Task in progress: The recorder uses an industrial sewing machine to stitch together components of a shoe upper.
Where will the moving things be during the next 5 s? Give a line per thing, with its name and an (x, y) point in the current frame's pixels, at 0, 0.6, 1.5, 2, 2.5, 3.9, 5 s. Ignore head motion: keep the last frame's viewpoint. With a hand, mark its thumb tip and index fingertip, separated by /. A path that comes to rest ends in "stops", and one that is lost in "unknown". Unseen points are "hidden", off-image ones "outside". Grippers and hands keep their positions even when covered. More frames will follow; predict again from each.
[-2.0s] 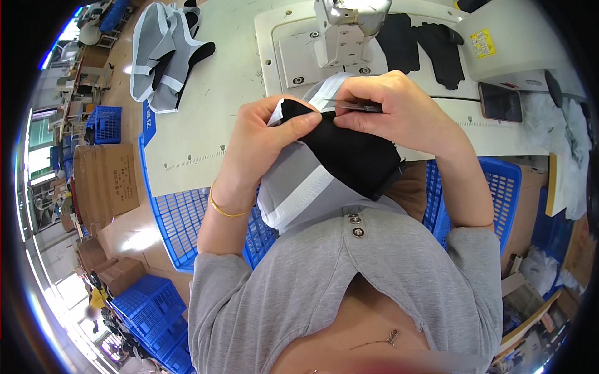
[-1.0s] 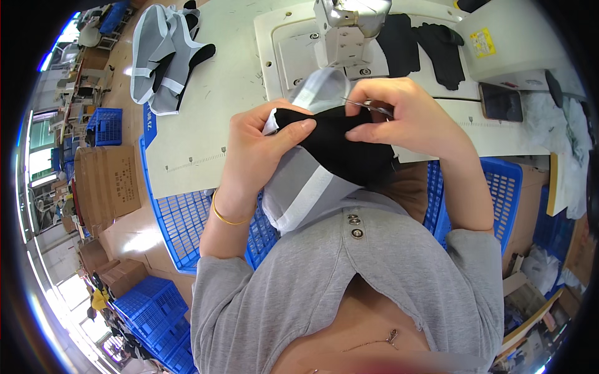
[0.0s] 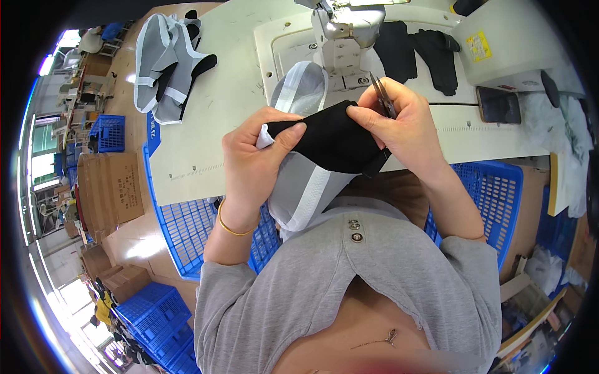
gray and black shoe upper with white trim: (318, 156) (292, 122) (284, 53) (286, 52) (282, 54) (266, 22) (247, 15)
metal thread snips: (384, 97) (359, 108) (384, 65) (384, 66) (379, 59) (367, 76) (367, 58)
left hand: (303, 126)/(300, 121) (295, 98)/(293, 85) outside/(314, 17) (282, 103)/(317, 75) (237, 10)/(242, 1) (306, 79)/(318, 58) (305, 41)/(315, 25)
right hand: (353, 111)/(363, 116) (357, 107)/(357, 92) (354, 61)/(351, 68) (354, 61)/(352, 67) (347, 55)/(348, 62) (335, 85)/(323, 50) (334, 69)/(319, 34)

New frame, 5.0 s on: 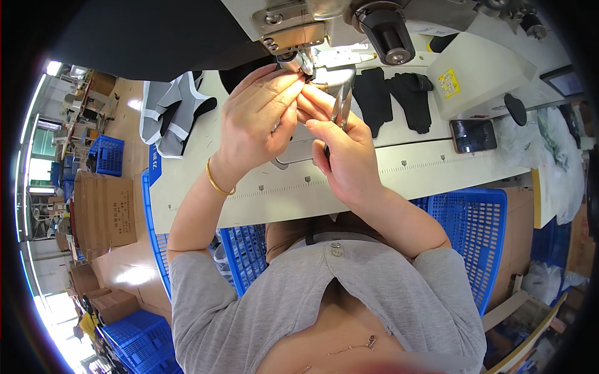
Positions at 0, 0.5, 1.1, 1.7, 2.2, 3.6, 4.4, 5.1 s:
gray and black shoe upper with white trim: (245, 73) (227, 76) (255, 89) (298, 196) (300, 192) (307, 180) (306, 194) (309, 195)
metal thread snips: (342, 110) (341, 112) (294, 129) (330, 142) (362, 141) (344, 163) (332, 195) (336, 185)
left hand: (291, 98)/(299, 83) (284, 93)/(293, 79) (256, 47)/(258, 36) (288, 159)/(289, 125) (284, 160)/(275, 160) (287, 164)/(293, 154) (289, 174)/(285, 164) (283, 178)/(282, 172)
right hand: (314, 122)/(303, 91) (314, 122)/(301, 90) (306, 132)/(293, 117) (306, 158)/(308, 148) (335, 138)/(333, 128) (316, 169)/(314, 164) (329, 186)/(302, 174) (310, 184)/(310, 172)

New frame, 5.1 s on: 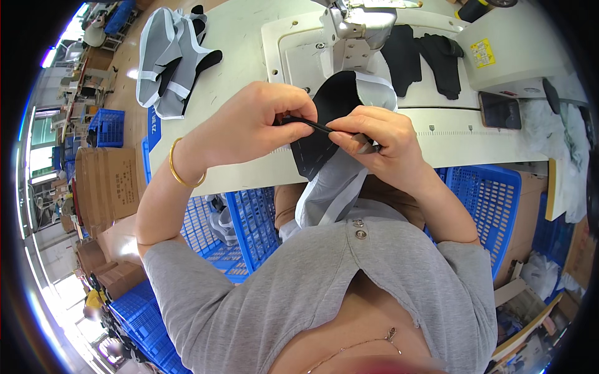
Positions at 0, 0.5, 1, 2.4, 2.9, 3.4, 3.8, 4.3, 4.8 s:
gray and black shoe upper with white trim: (332, 154) (335, 152) (338, 151) (339, 143) (340, 147) (342, 148) (341, 151) (313, 126) (307, 101)
metal thread snips: (365, 144) (362, 139) (357, 140) (357, 153) (361, 153) (365, 152) (370, 149) (369, 115) (391, 66)
left hand: (302, 134)/(301, 127) (318, 138)/(316, 127) (312, 109)/(303, 100) (322, 130)/(326, 131) (317, 127)/(316, 120) (319, 126)/(320, 114) (317, 118)/(317, 111) (311, 61)/(309, 57) (315, 24)/(318, 22)
right hand: (334, 141)/(335, 127) (339, 139)/(340, 125) (344, 138)/(342, 122) (346, 140)/(340, 115) (350, 139)/(342, 118) (349, 134)/(341, 117) (354, 138)/(352, 124) (350, 111)/(352, 99) (365, 56)/(360, 64)

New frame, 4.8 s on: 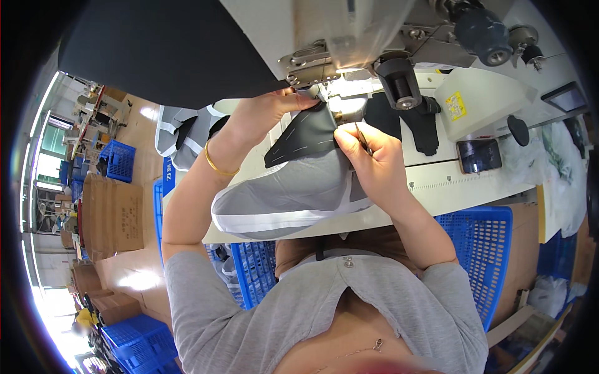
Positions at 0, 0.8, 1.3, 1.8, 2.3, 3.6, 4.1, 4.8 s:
gray and black shoe upper with white trim: (299, 173) (301, 172) (302, 171) (275, 172) (268, 167) (315, 163) (267, 149) (263, 144)
metal thread snips: (363, 141) (364, 138) (360, 139) (364, 145) (364, 140) (360, 135) (364, 135) (367, 125)
left hand: (306, 105)/(309, 102) (310, 102)/(310, 95) (262, 100)/(256, 87) (327, 160)/(332, 135) (327, 160)/(332, 134) (315, 125)/(325, 110) (322, 130)/(326, 110) (318, 132)/(326, 114)
right hand: (342, 136)/(340, 141) (343, 133)/(341, 138) (338, 134)/(340, 140) (342, 143)/(336, 146) (343, 136)/(336, 141) (339, 133)/(337, 134) (342, 133)/(337, 134) (344, 124)/(342, 125)

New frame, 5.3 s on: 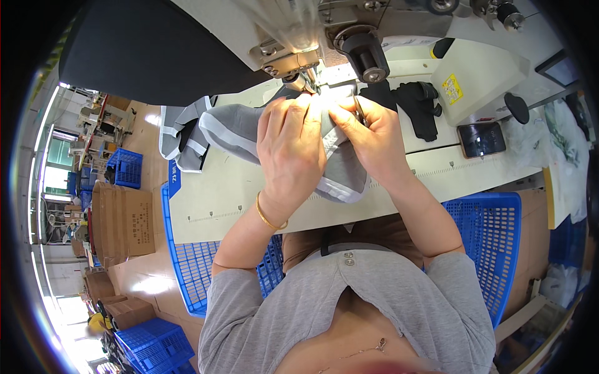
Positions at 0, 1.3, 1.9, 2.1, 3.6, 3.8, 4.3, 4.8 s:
gray and black shoe upper with white trim: (257, 137) (283, 193) (314, 217) (315, 211) (314, 198) (321, 195) (292, 213) (300, 219)
metal thread snips: (359, 111) (334, 193) (361, 170) (365, 131) (367, 156) (370, 145) (357, 182) (362, 193)
left hand: (311, 122)/(318, 103) (275, 203)/(283, 187) (346, 211)/(345, 182) (345, 205)/(346, 195) (336, 173)/(339, 165) (342, 174)/(344, 161) (320, 190)/(315, 187) (322, 196)/(318, 196)
right hand: (336, 111)/(336, 115) (326, 223)/(315, 197) (352, 188)/(342, 171) (356, 163)/(348, 146) (359, 161)/(342, 154) (351, 149)/(348, 150) (336, 191)/(339, 187) (339, 201)/(340, 195)

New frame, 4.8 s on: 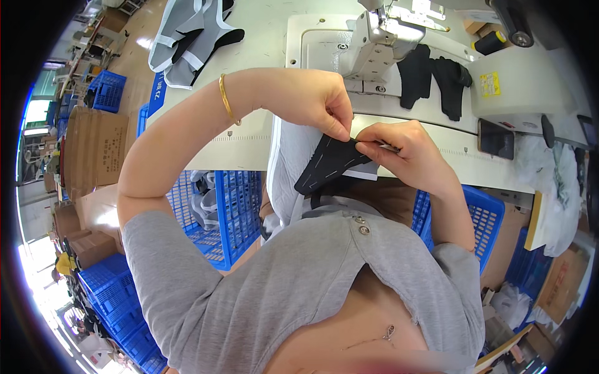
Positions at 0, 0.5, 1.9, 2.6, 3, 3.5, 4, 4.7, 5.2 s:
gray and black shoe upper with white trim: (309, 159) (309, 157) (306, 49) (308, 39) (323, 34) (306, 19) (298, 16) (308, 16) (311, 6)
metal thread snips: (388, 147) (386, 147) (416, 70) (415, 67) (410, 66) (409, 74) (402, 74) (398, 79) (393, 70)
left hand: (343, 138)/(336, 136) (340, 146)/(337, 138) (358, 17)/(363, 11) (348, 8)/(347, 3) (312, 7)/outside (350, 62)/(368, 44) (360, 61)/(382, 38) (351, 60)/(369, 45) (352, 51)/(369, 39)
right hand: (361, 149)/(362, 142) (358, 154)/(360, 149) (377, 52)/(370, 56) (379, 47)/(371, 50) (371, 51)/(364, 49) (374, 56)/(363, 49) (372, 65)/(362, 55) (370, 66)/(360, 60) (369, 56)/(359, 55)

